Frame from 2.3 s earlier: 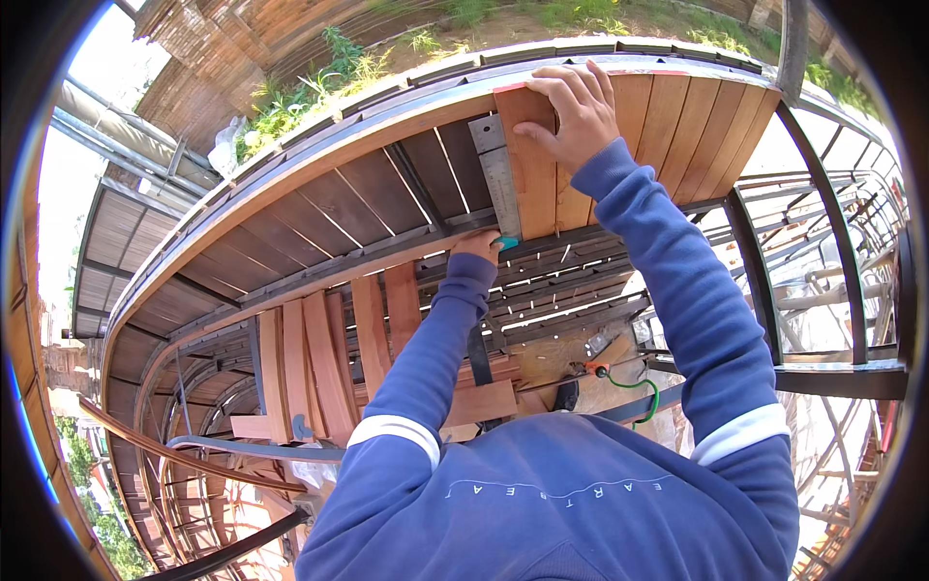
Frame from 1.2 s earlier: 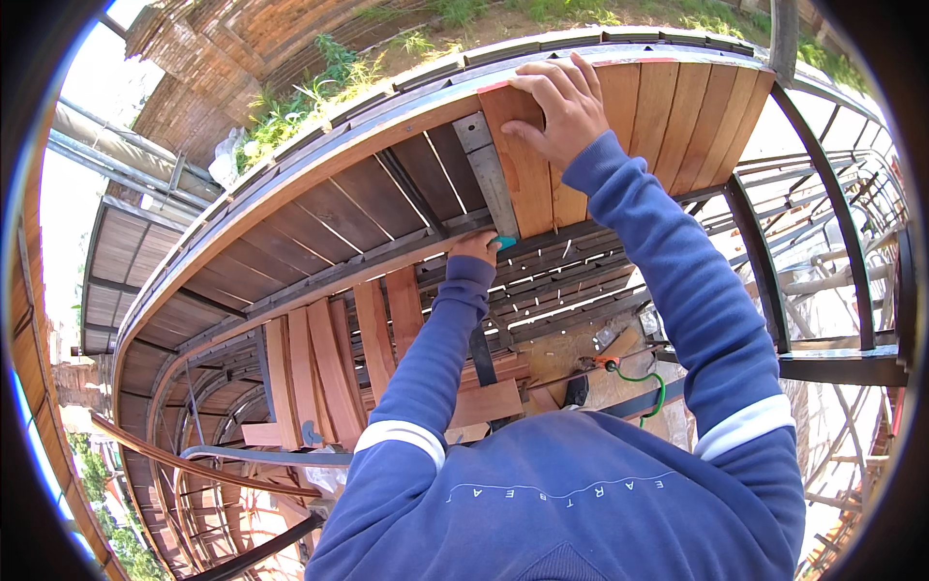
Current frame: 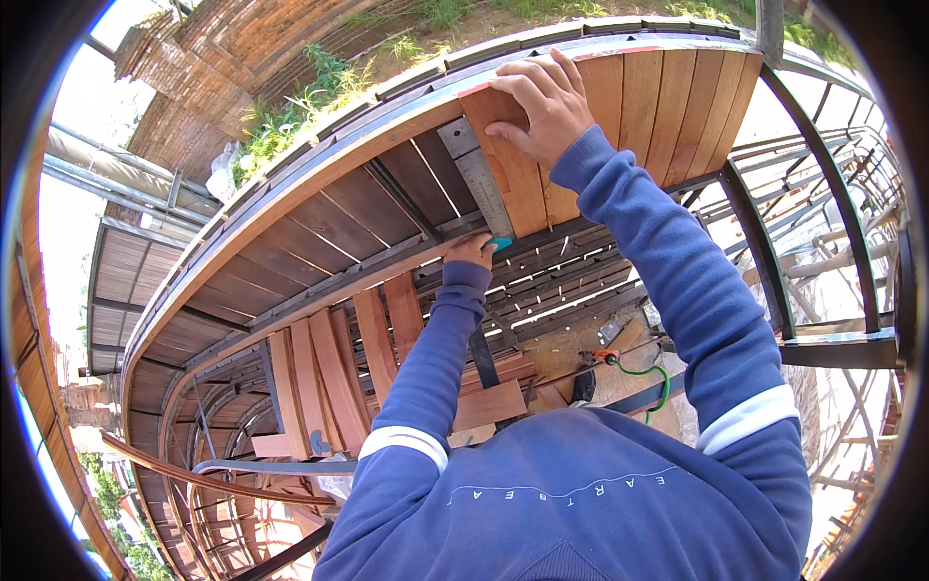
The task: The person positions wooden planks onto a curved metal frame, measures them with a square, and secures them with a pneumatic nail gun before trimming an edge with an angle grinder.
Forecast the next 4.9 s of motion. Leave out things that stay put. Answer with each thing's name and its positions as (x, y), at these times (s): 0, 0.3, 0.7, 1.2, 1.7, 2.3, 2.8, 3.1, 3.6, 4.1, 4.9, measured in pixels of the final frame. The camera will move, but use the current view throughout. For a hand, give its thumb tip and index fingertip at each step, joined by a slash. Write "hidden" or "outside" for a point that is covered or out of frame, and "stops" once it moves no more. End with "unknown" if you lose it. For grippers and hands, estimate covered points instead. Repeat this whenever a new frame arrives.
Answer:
steel try square with teal handle: (479, 184) (478, 186) (478, 184) (477, 185) (474, 184) (323, 358) (316, 397) (317, 405) stops
left hand: (494, 245)/(488, 234) (493, 245)/(488, 234) (493, 245)/(488, 234) (492, 245)/(487, 234) (491, 245)/(484, 236) (372, 389)/(365, 381) (346, 409)/(337, 409) (358, 315)/(332, 301) (488, 140)/(451, 76) (479, 134)/(441, 75) (472, 143)/(428, 77)
right hand: (493, 125)/(496, 82) (493, 125)/(495, 83) (493, 124)/(492, 82) (492, 124)/(494, 81) (489, 124)/(490, 81) (514, 105)/(514, 65) (496, 120)/(496, 75) (500, 121)/(502, 77) (495, 123)/(494, 82) (649, 243)/(654, 230) (668, 294)/(662, 286)

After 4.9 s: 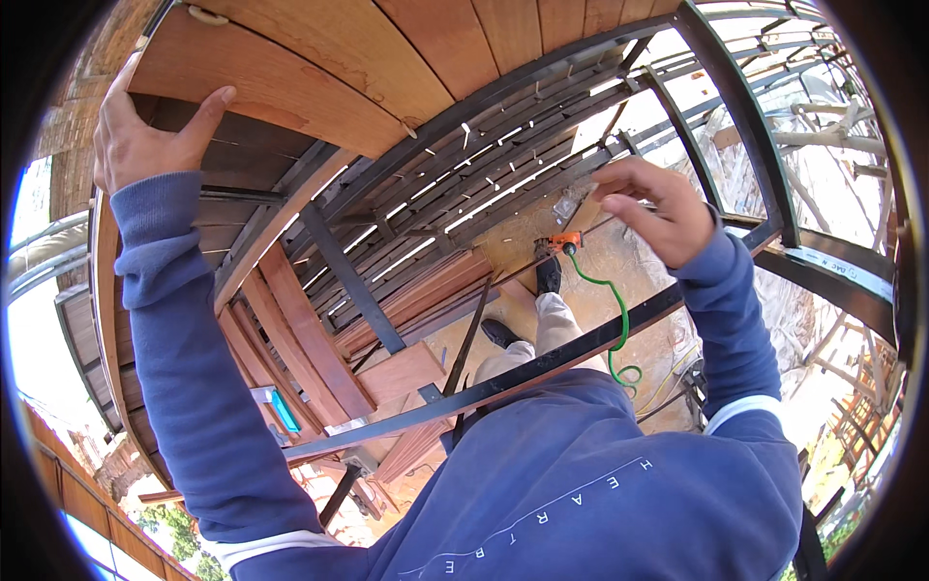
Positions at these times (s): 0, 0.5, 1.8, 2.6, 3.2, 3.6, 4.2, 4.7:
orange pneumatic nail gun: (560, 243) (560, 243) (560, 249) (541, 187) (807, 292) (703, 126) (319, 46) (319, 49)
reddish-brown wooden plank: (269, 80) (283, 87) (255, 162) (271, 86) (287, 81) (280, 85) (280, 95) (278, 95)
left hand: (225, 88)/(139, 59) (222, 72)/(143, 48) (103, 202)/(72, 182) (250, 68)/(166, 40) (254, 62)/(177, 39) (252, 65)/(170, 36) (253, 65)/(165, 41) (253, 67)/(163, 42)
right hand: (612, 197)/(602, 182) (718, 322)/(714, 321) (554, 258)/(561, 260) (599, 222)/(593, 183) (720, 334)/(734, 308) (575, 243)/(604, 208) (363, 139)/(340, 101) (363, 141)/(330, 83)

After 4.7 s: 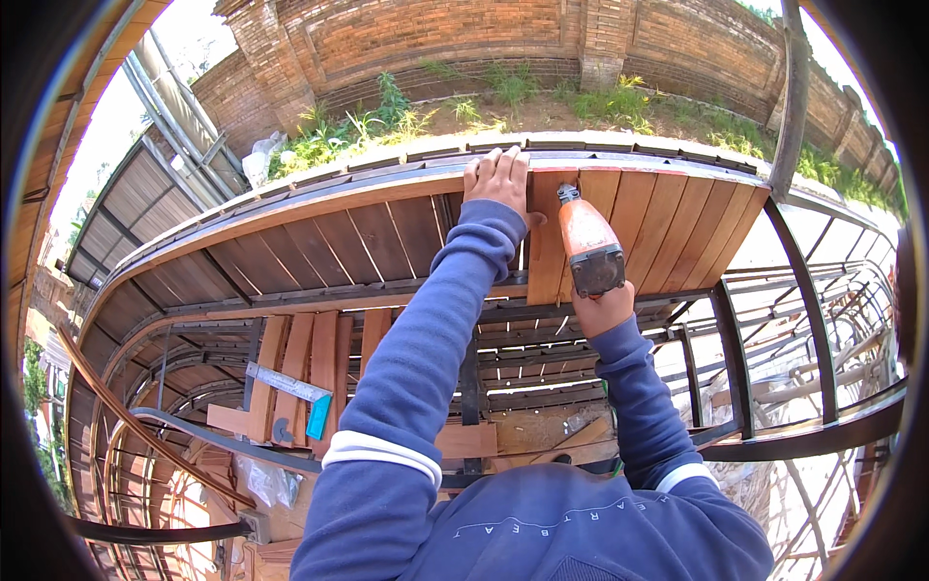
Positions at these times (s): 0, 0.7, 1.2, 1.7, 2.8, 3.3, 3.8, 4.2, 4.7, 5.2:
orange pneumatic nail gun: (589, 244) (548, 346) (545, 345) (587, 378) (632, 421) (621, 418) (616, 430) (592, 446) (569, 432) (569, 432)
orange-brown wooden plank: hidden hidden hidden hidden (371, 392) (371, 392) (371, 392) (377, 358) (360, 358) (391, 354)
left hand: (539, 216)/(519, 154) (540, 214)/(520, 153) (540, 215)/(520, 153) (535, 213)/(513, 151) (457, 499)/(449, 490) (398, 490)/(390, 482) (363, 431)/(356, 421) (389, 376)/(366, 361) (359, 377)/(345, 361) (398, 383)/(387, 366)
right hand: (577, 291)/(583, 259) (561, 367)/(565, 336) (563, 365)/(568, 337) (607, 399)/(608, 365) (641, 420)/(634, 415) (623, 425)/(638, 413) (653, 417)/(658, 411) (640, 422)/(641, 410) (577, 406)/(581, 387) (494, 433)/(493, 406)

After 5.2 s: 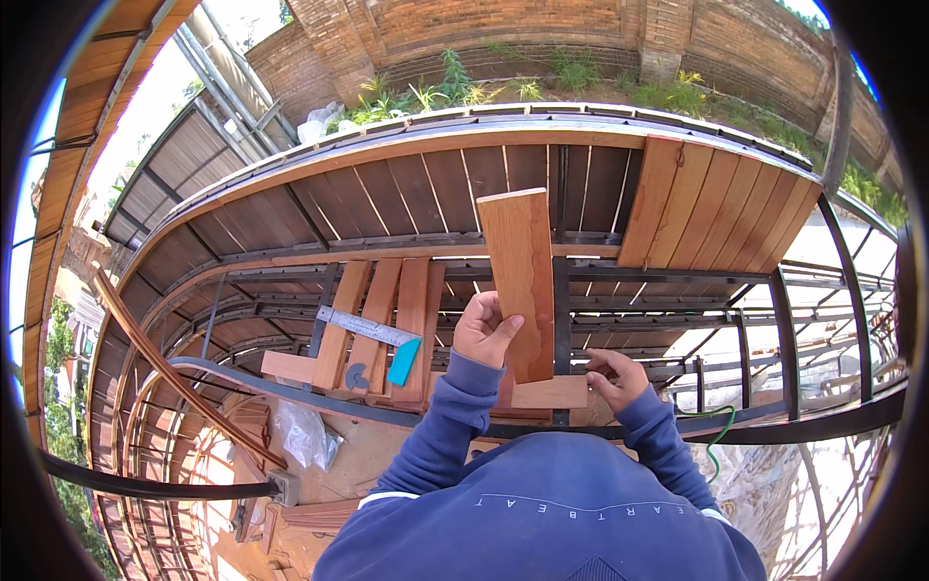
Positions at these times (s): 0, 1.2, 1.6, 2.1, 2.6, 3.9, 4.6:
orange-brown wooden plank: (520, 283) (601, 202) (603, 202) (624, 191) (624, 190) (603, 207) (606, 206)
small tan ring spacer: (681, 158) (681, 158) (681, 158) (681, 157) (674, 196) (649, 148) (646, 146)
left hand: (517, 317)/(507, 299) (601, 224)/(596, 215) (600, 218)/(592, 210) (617, 162)/(609, 131) (615, 169)/(605, 132) (602, 249)/(597, 241) (606, 249)/(592, 243)
right hand: (591, 381)/(592, 354) (692, 281)/(701, 252) (699, 233)/(703, 221) (677, 163)/(686, 174) (672, 205)/(679, 215) (649, 154)/(658, 168) (638, 152)/(652, 165)

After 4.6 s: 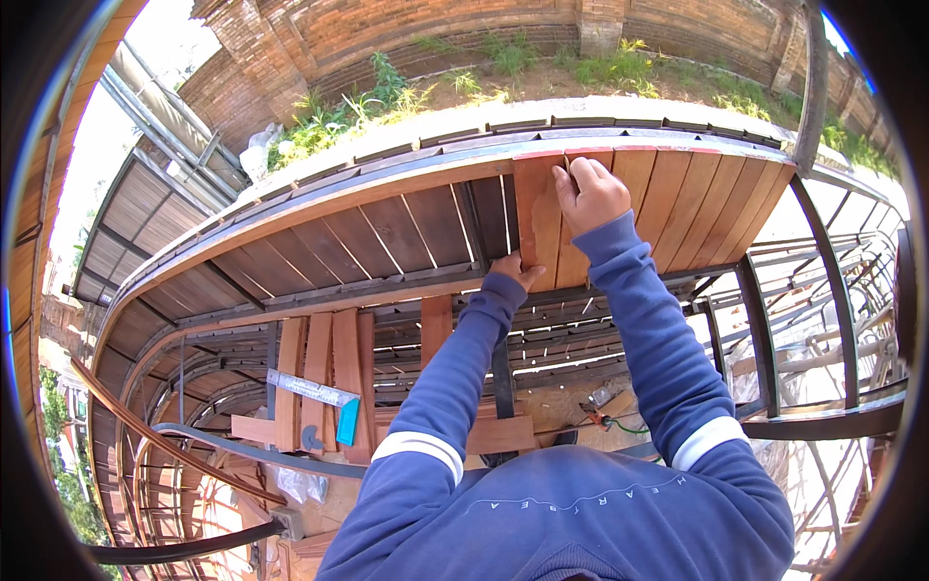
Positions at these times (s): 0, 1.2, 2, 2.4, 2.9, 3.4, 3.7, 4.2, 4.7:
orange-brown wooden plank: (539, 222) (521, 223) (519, 219) (525, 223) (537, 223) (522, 221) (520, 222) (515, 217) (502, 217)
small tan ring spacer: hidden (581, 292) (552, 283) (552, 285) (554, 286) (553, 286) hidden hidden hidden
left hand: (544, 270)/(528, 262) (531, 272)/(518, 267) (537, 270)/(521, 266) (534, 272)/(520, 268) (543, 270)/(525, 265) (532, 271)/(520, 265) (537, 271)/(523, 265) (529, 267)/(520, 259) (520, 266)/(508, 259)
right hand: (558, 172)/(578, 184) (579, 299)/(584, 300) (550, 293)/(556, 291) (550, 293)/(557, 291) (551, 289)/(561, 292) (552, 293)/(558, 293) (595, 340)/(603, 344) (704, 403)/(708, 409) (707, 398)/(709, 406)

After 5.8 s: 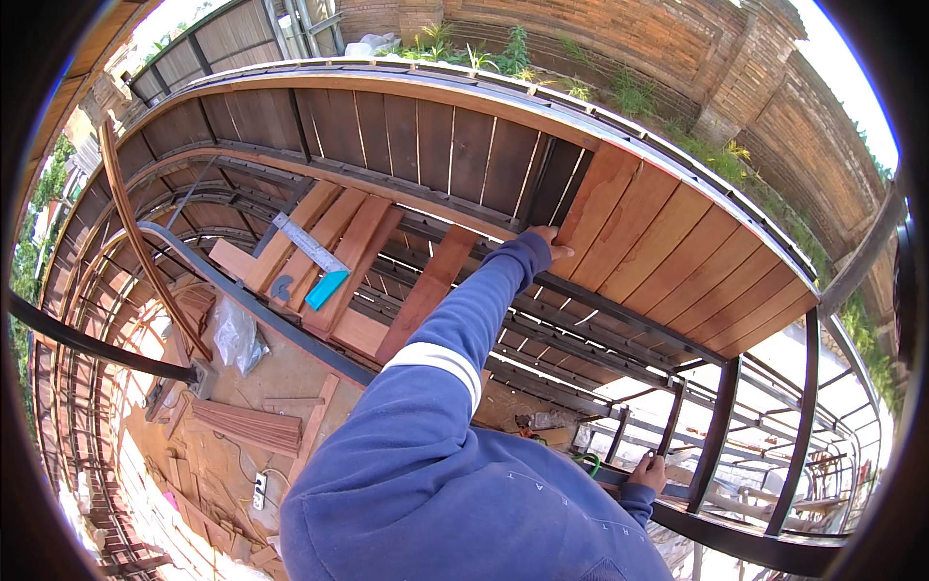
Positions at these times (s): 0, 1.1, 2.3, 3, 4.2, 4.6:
orange-brown wooden plank: (592, 211) (581, 211) (570, 209) (576, 213) (605, 217) (609, 223)
left hand: (570, 253)/(558, 241) (568, 254)/(551, 241) (559, 256)/(538, 247) (563, 259)/(544, 248) (576, 258)/(564, 244) (574, 259)/(563, 247)
right hand: (649, 456)/(649, 461) (646, 457)/(644, 466) (568, 291)/(572, 289) (561, 284)/(568, 287) (570, 294)/(581, 292) (569, 411)/(579, 407)

